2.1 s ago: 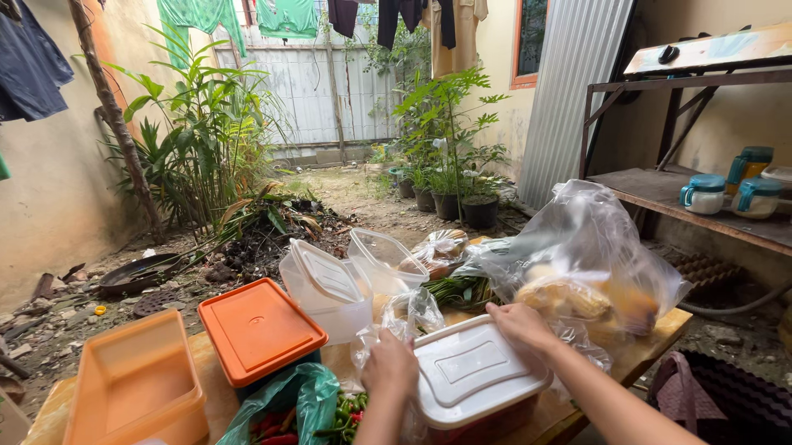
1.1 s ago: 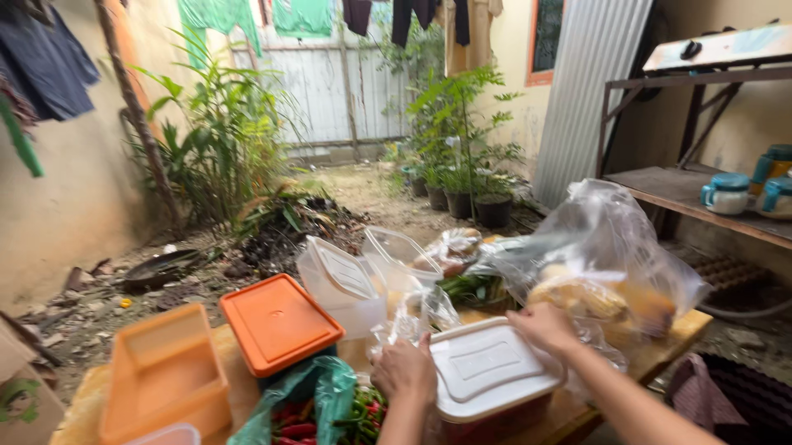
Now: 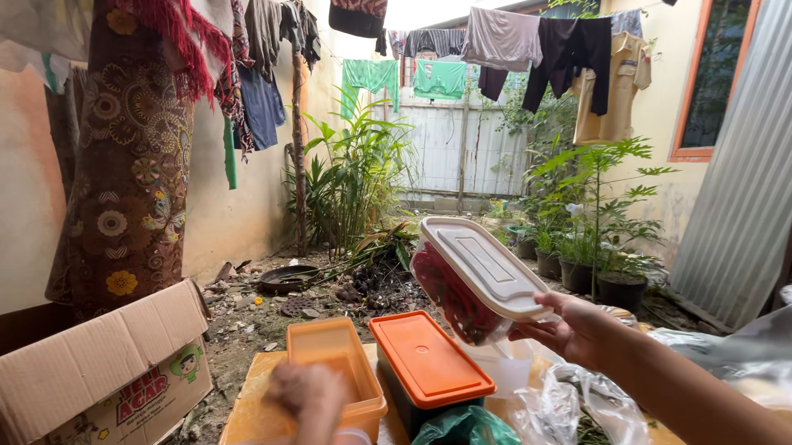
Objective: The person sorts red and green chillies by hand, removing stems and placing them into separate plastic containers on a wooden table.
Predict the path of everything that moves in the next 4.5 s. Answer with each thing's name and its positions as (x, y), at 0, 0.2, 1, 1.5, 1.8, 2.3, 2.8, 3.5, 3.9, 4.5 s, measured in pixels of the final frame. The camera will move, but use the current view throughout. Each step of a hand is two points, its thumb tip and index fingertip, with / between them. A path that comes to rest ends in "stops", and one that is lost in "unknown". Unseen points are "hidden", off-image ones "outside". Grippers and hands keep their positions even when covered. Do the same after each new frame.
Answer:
white-lidded container of red chillies: (475, 281) (473, 275) (433, 320) (443, 326) stops
orange plastic lid: (428, 356) (428, 356) (322, 334) (326, 368) (345, 373) stops
translucent orange container: (334, 373) (336, 368) (404, 428) stops
clear shallow plastic container: (551, 322) (551, 322) (551, 322) (551, 322) (551, 322) (552, 320) (698, 394) outside outside outside
green plastic bag: (465, 429) (465, 429) (465, 429) (465, 429) (465, 429) (465, 429) (465, 429) (465, 429) (465, 429) outside
left hand: (351, 366)/(332, 373) (422, 357)/(392, 362) (288, 351)/(294, 359) (292, 389)/(280, 392) (317, 378)/(289, 378) (471, 342)/(434, 313) outside (538, 405)/(549, 399) outside/(471, 440) outside
right hand: (538, 296)/(527, 306) (530, 295)/(514, 311) (478, 313)/(473, 323) (489, 318)/(503, 334) (558, 283)/(557, 285) (567, 344)/(570, 332) (771, 394)/(723, 351) outside (523, 444)/(513, 437) outside

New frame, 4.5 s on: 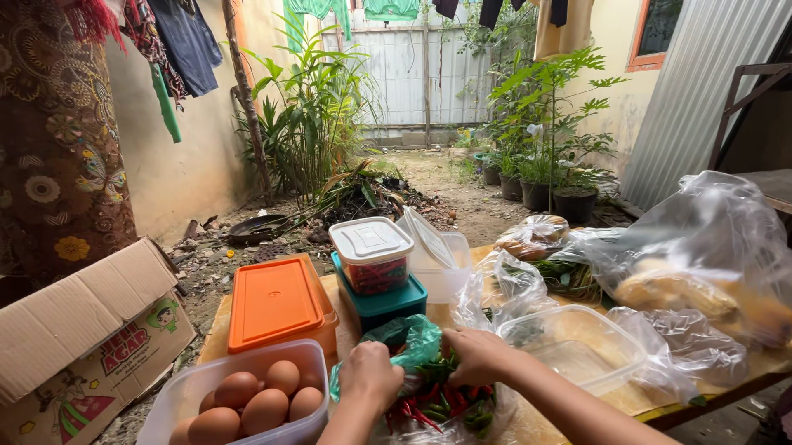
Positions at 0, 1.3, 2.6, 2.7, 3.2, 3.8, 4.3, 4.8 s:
green plastic bag: (394, 350) (372, 358) (412, 358) stops
left hand: (391, 366)/(382, 362) (416, 385)/(410, 372) (477, 330)/(469, 318) (515, 336)/(509, 331) outside outside outside outside
right hand: (452, 382)/(448, 351) (456, 378)/(447, 356) (528, 343)/(519, 333) (532, 348)/(528, 339) outside outside outside outside

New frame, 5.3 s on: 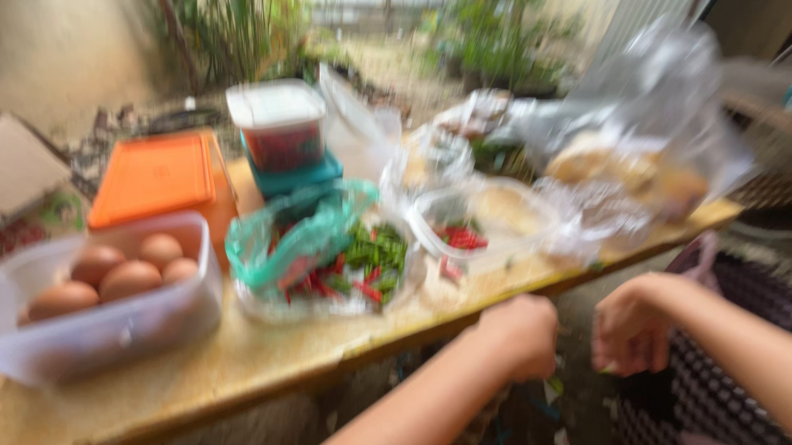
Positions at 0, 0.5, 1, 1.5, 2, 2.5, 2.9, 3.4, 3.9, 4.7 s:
green plastic bag: (297, 235) (297, 235) (323, 190) (312, 191) (308, 199) (276, 208) (294, 217) stops
left hand: (529, 357)/(529, 346) (459, 240)/(448, 235) (378, 262)/(375, 236) (370, 245)/(363, 222) (348, 231)/(346, 219) (370, 203)/(374, 199) (408, 267)/(410, 256) (399, 291)/(400, 269) (393, 288)/(403, 275) (390, 296)/(395, 277)
right hand: (621, 368)/(607, 369) (477, 245)/(481, 239) (409, 252)/(415, 224) (422, 277)/(410, 234) (427, 258)/(419, 242) (470, 187)/(467, 182) (482, 194)/(470, 187) (429, 268)/(429, 260) (436, 290)/(435, 276) (437, 273)/(428, 274)

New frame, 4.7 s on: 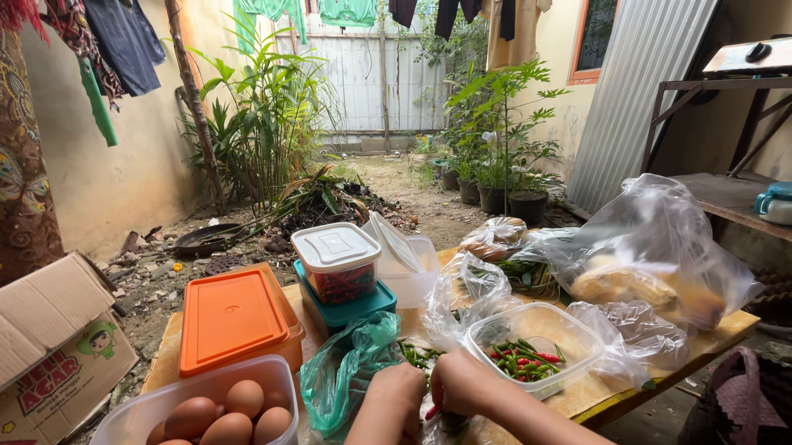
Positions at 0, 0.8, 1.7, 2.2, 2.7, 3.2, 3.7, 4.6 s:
left hand: (404, 430)/(407, 410) (439, 338)/(430, 337) (430, 384)/(416, 385) (434, 407)/(439, 394) (440, 419)/(441, 409) (429, 381)/(423, 385) (439, 395)/(428, 397) (494, 323)/(493, 319)
right hand: (448, 403)/(439, 404) (525, 321)/(521, 318) (460, 390)/(439, 385) (456, 389)/(450, 390) (487, 323)/(482, 317) (467, 429)/(451, 417) (468, 426)/(457, 409) (531, 311)/(527, 303)

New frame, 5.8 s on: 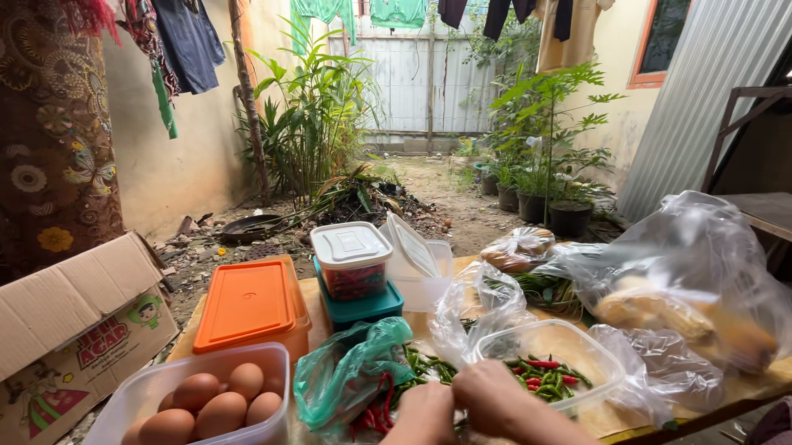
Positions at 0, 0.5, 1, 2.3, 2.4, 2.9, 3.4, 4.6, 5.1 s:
green plastic bag: (349, 372) (349, 372) (348, 347) (336, 365) (340, 364) (331, 364) (332, 358) (332, 366) (332, 366)
handful of green chillies: hidden hidden hidden hidden hidden (429, 387) (426, 380) (534, 334) (548, 379)
left hand: (454, 428)/(451, 413) (487, 369)/(479, 366) (409, 360)/(415, 351) (360, 341)/(351, 350) (365, 340)/(353, 350) (368, 345)/(354, 352) (367, 353)/(360, 347) (404, 402)/(402, 388) (413, 394)/(412, 385)
right hand: (469, 410)/(470, 407) (518, 347)/(513, 345) (445, 345)/(430, 341) (393, 356)/(389, 353) (384, 368)/(379, 356) (422, 380)/(401, 370) (430, 400)/(417, 384) (523, 333)/(517, 329) (466, 329)/(460, 324)

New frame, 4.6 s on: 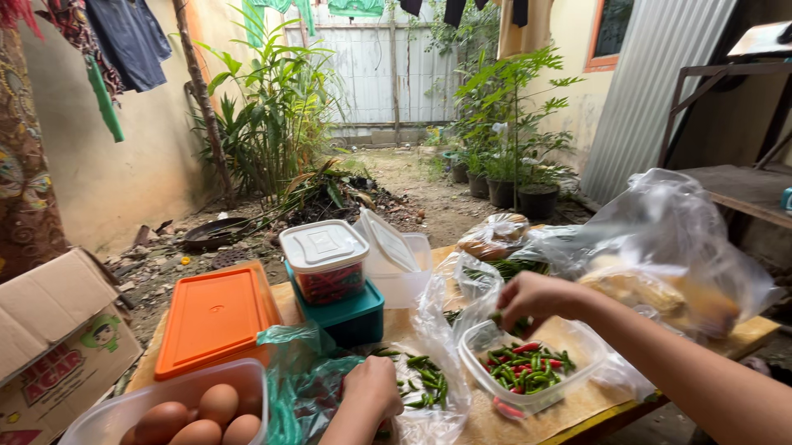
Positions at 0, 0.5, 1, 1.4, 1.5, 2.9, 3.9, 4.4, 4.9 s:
green plastic bag: (307, 377) (307, 377) (307, 377) (307, 377) (307, 377) (307, 377) (327, 357) (313, 325) (316, 319)
clear plastic bag of chillies: (421, 389) (421, 389) (421, 389) (421, 389) (421, 389) (421, 389) (402, 401) (381, 400) (385, 402)
handful of green chillies: (514, 324) (530, 367) hidden hidden hidden hidden hidden hidden hidden
left hand: (387, 406)/(384, 391) (396, 396)/(395, 387) (405, 400)/(392, 379) (398, 371)/(389, 371) (394, 367)/(387, 366) (441, 319)/(438, 312) (310, 320)/(307, 316) (292, 273)/(289, 270) (298, 268)/(298, 264)
right hand: (502, 323)/(496, 319) (446, 324)/(439, 320) (425, 367)/(417, 364) (429, 407)/(421, 388) (429, 410)/(420, 389) (499, 319)/(494, 315) (448, 333)/(450, 334) (409, 324)/(416, 323) (437, 323)/(431, 308)

